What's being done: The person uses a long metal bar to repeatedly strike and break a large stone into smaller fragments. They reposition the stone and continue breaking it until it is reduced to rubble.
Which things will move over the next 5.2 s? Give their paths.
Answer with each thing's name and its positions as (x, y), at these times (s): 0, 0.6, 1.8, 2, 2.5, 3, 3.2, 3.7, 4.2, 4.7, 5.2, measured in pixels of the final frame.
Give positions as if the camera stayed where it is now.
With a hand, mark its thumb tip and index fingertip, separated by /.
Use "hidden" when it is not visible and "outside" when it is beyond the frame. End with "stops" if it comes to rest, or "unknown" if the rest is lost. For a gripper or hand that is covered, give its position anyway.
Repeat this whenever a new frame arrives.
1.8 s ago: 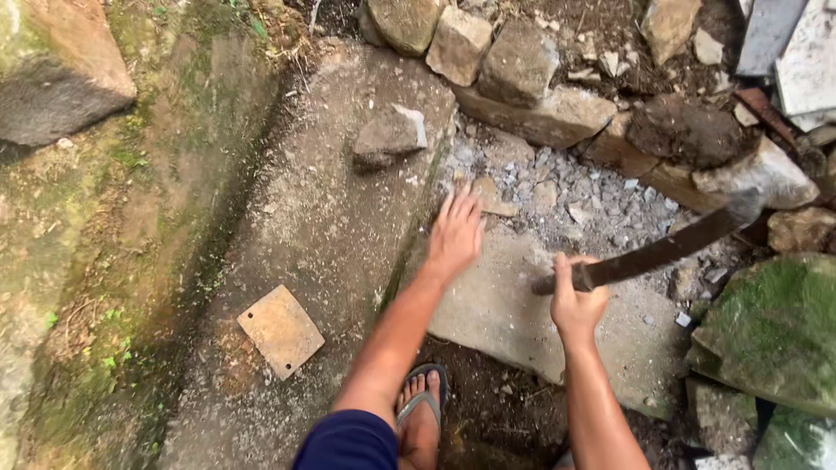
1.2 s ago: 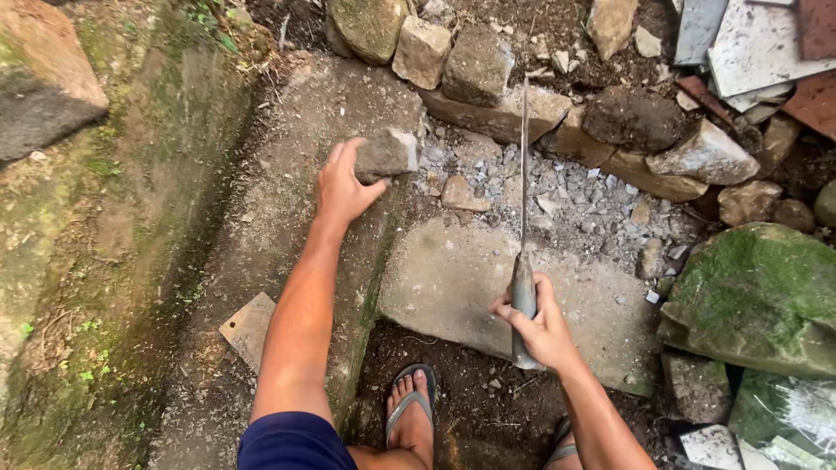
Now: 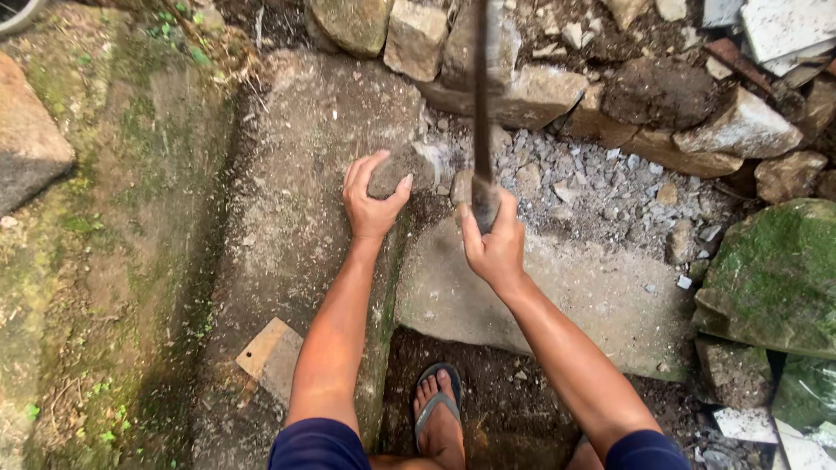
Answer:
long machete-like metal blade: (482, 111) (429, 129) (430, 141) (511, 104) (524, 185) (686, 205) (693, 270) (697, 244) (674, 223) (621, 187) (631, 182)
gray-brown stone with a white chipped edge: (402, 171) (398, 170) (395, 166) (398, 164) (394, 152) (401, 182) (367, 157) (341, 162) stops
left hand: (405, 178)/(386, 154) (403, 175)/(386, 152) (396, 171)/(382, 149) (397, 172)/(381, 148) (392, 162)/(370, 142) (405, 221)/(392, 154) (385, 190)/(345, 145) (478, 217)/(444, 181) (483, 207)/(463, 178) stops
right hand: (466, 210)/(481, 194) (456, 214)/(469, 200) (451, 220)/(467, 198) (477, 213)/(492, 199) (518, 259)/(524, 249) (575, 262)/(581, 248) (567, 262)/(582, 252) (572, 248)/(574, 245) (549, 168)/(555, 159) (497, 147)/(502, 140) (504, 139)/(507, 132)

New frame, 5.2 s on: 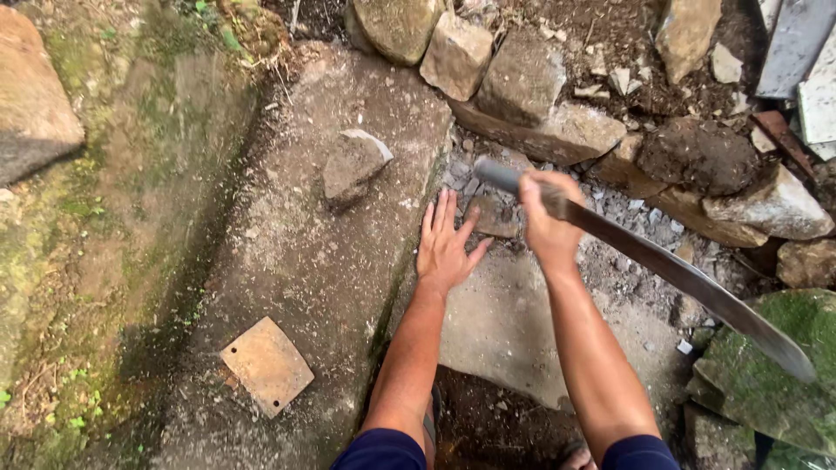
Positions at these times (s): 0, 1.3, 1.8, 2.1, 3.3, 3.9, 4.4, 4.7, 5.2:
long machete-like metal blade: (647, 255) (624, 264) (660, 237) (578, 254) (678, 365) (666, 384) (520, 277) (524, 198) (467, 209)
gray-brown stone with a white chipped edge: (354, 166) (354, 166) (354, 166) (354, 166) (354, 166) (374, 163) (438, 148) (434, 139) (432, 141)
left hand: (488, 235)/(475, 202) (488, 237)/(476, 202) (486, 236)/(474, 204) (486, 240)/(473, 205) (493, 245)/(479, 210) (390, 214)/(349, 145) (442, 182)/(408, 134) (432, 172)/(403, 132) (433, 173)/(406, 132)
right hand: (526, 181)/(531, 174) (529, 178)/(535, 170) (543, 167)/(547, 159) (489, 191)/(496, 187) (557, 294)/(563, 291) (544, 329)/(567, 312) (518, 330)/(540, 307) (493, 294)/(497, 287) (479, 276)/(486, 268)

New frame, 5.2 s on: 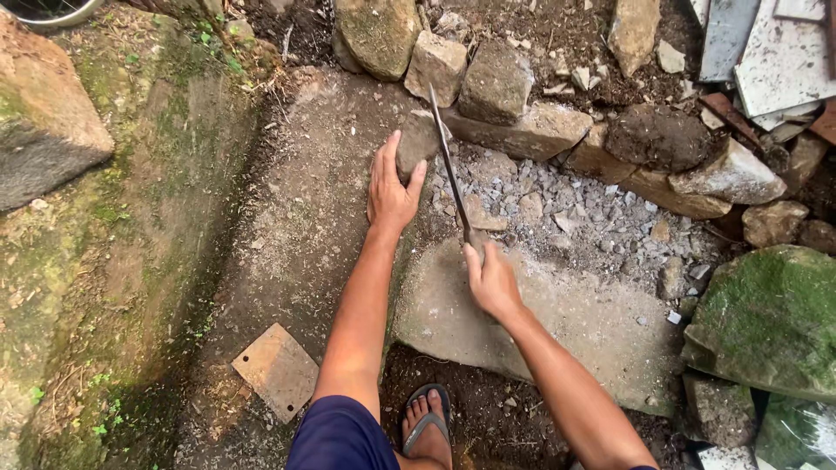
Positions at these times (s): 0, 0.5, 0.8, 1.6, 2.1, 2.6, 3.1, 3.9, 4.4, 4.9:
long machete-like metal blade: (456, 193) (468, 201) (466, 200) (476, 196) (454, 189) (471, 198) (483, 197) (652, 258) (687, 287) (698, 282)
gray-brown stone with a white chipped edge: (418, 141) (419, 141) (417, 136) (416, 138) (414, 134) (415, 141) (413, 133) (356, 143) stops
left hand: (423, 164)/(395, 132) (421, 161)/(394, 129) (419, 160)/(392, 129) (419, 160)/(391, 129) (417, 158)/(390, 125) (417, 161)/(391, 130) (415, 163)/(388, 133) (378, 168)/(343, 145) (448, 204)/(451, 201) (478, 203)/(453, 170)
right hand: (474, 251)/(480, 246) (476, 248)/(482, 249) (475, 245)/(480, 239) (473, 252)/(476, 248) (468, 252)/(472, 256) (474, 255)/(477, 255) (482, 272)/(485, 275) (570, 306)/(579, 295) (576, 316)/(593, 299) (589, 290)/(597, 283)

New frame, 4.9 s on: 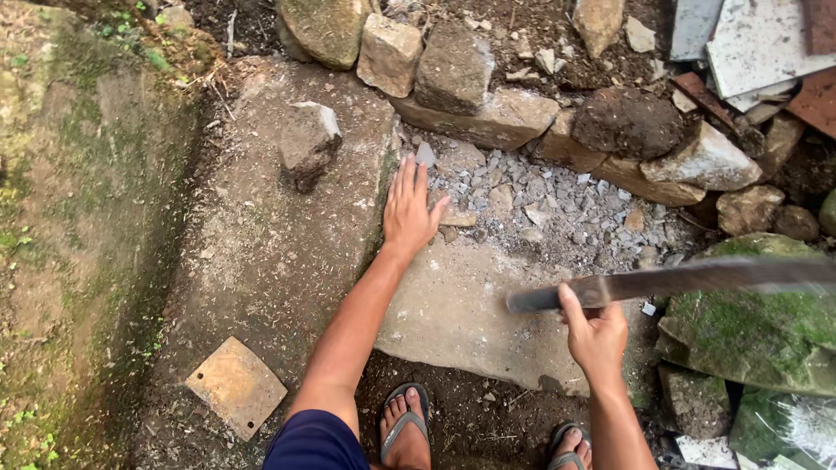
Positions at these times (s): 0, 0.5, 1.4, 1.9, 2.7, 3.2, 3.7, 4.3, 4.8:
long machete-like metal blade: (673, 279) (587, 237) (511, 192) (512, 191) (558, 176) (543, 158) (517, 175) (547, 152) (603, 183)
left hand: (448, 199)/(421, 164) (447, 194)/(427, 162) (448, 192)/(424, 160) (446, 192)/(422, 160) (446, 193)/(421, 161) (445, 195)/(421, 163) (447, 196)/(421, 162) (449, 195)/(423, 163) (448, 197)/(445, 171)
right hand: (563, 289)/(572, 281) (478, 175)/(498, 154) (437, 158)/(452, 134) (447, 151)/(459, 130) (446, 142)/(456, 121) (440, 145)/(450, 127) (427, 145)/(439, 126) (449, 141)/(460, 128) (501, 144)/(512, 138)

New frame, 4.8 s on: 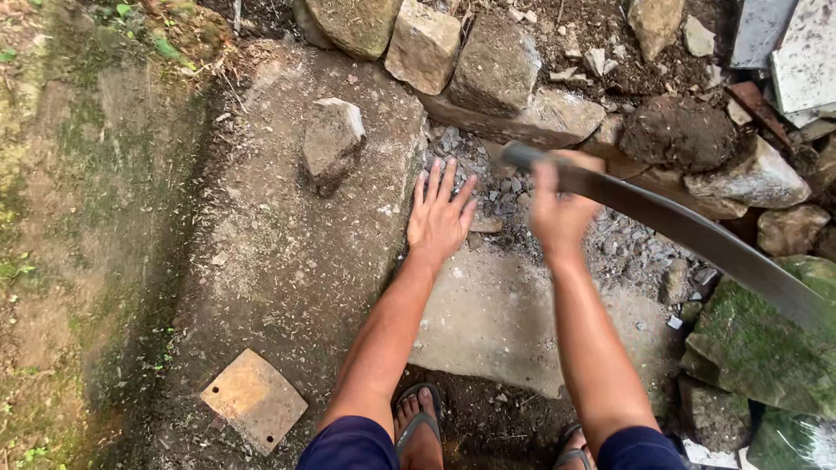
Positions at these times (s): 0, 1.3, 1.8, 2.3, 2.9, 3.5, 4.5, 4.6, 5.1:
long machete-like metal blade: (666, 219) (722, 315) (653, 267) (725, 272) (658, 212) (677, 197) (709, 348) (709, 312) (606, 252)
gray-brown stone with a white chipped edge: (332, 144) (332, 144) (332, 144) (332, 144) (332, 144) (332, 144) (332, 144) (332, 144) (499, 192)
left hand: (474, 203)/(474, 174) (473, 174)/(470, 157) (473, 227)/(472, 193) (493, 199)/(477, 159) (493, 196)/(480, 156) (495, 195)/(480, 155) (411, 178)/(390, 134) (364, 174)/(307, 116) (492, 220)/(464, 165)
right hand: (550, 161)/(564, 155) (601, 286)/(598, 278) (532, 234)/(545, 224) (579, 189)/(598, 179) (555, 165)/(573, 152) (549, 174)/(558, 165) (569, 298)/(577, 295) (565, 293)/(570, 294) (588, 347)/(613, 322)

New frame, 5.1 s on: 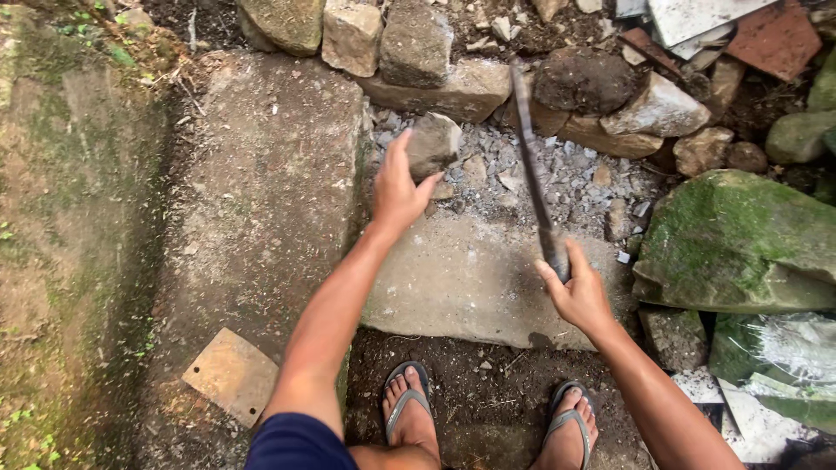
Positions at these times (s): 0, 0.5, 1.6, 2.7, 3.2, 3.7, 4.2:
long machete-like metal blade: (534, 183) (524, 178) (488, 189) (547, 152) (461, 182) (495, 184) (474, 192)
gray-brown stone with a white chipped edge: (431, 145) (436, 148) (426, 143) (385, 140) (416, 153) stops
left hand: (435, 176)/(399, 131) (440, 175)/(413, 137) (432, 169)/(407, 133) (395, 161)/(363, 131) (418, 148)/(389, 150) stops
right hand: (539, 267)/(556, 243) (524, 257)/(544, 239) (508, 249)/(529, 250) (539, 244)/(556, 223) (491, 252)/(510, 232) (505, 251)/(522, 242) (500, 254)/(520, 252)

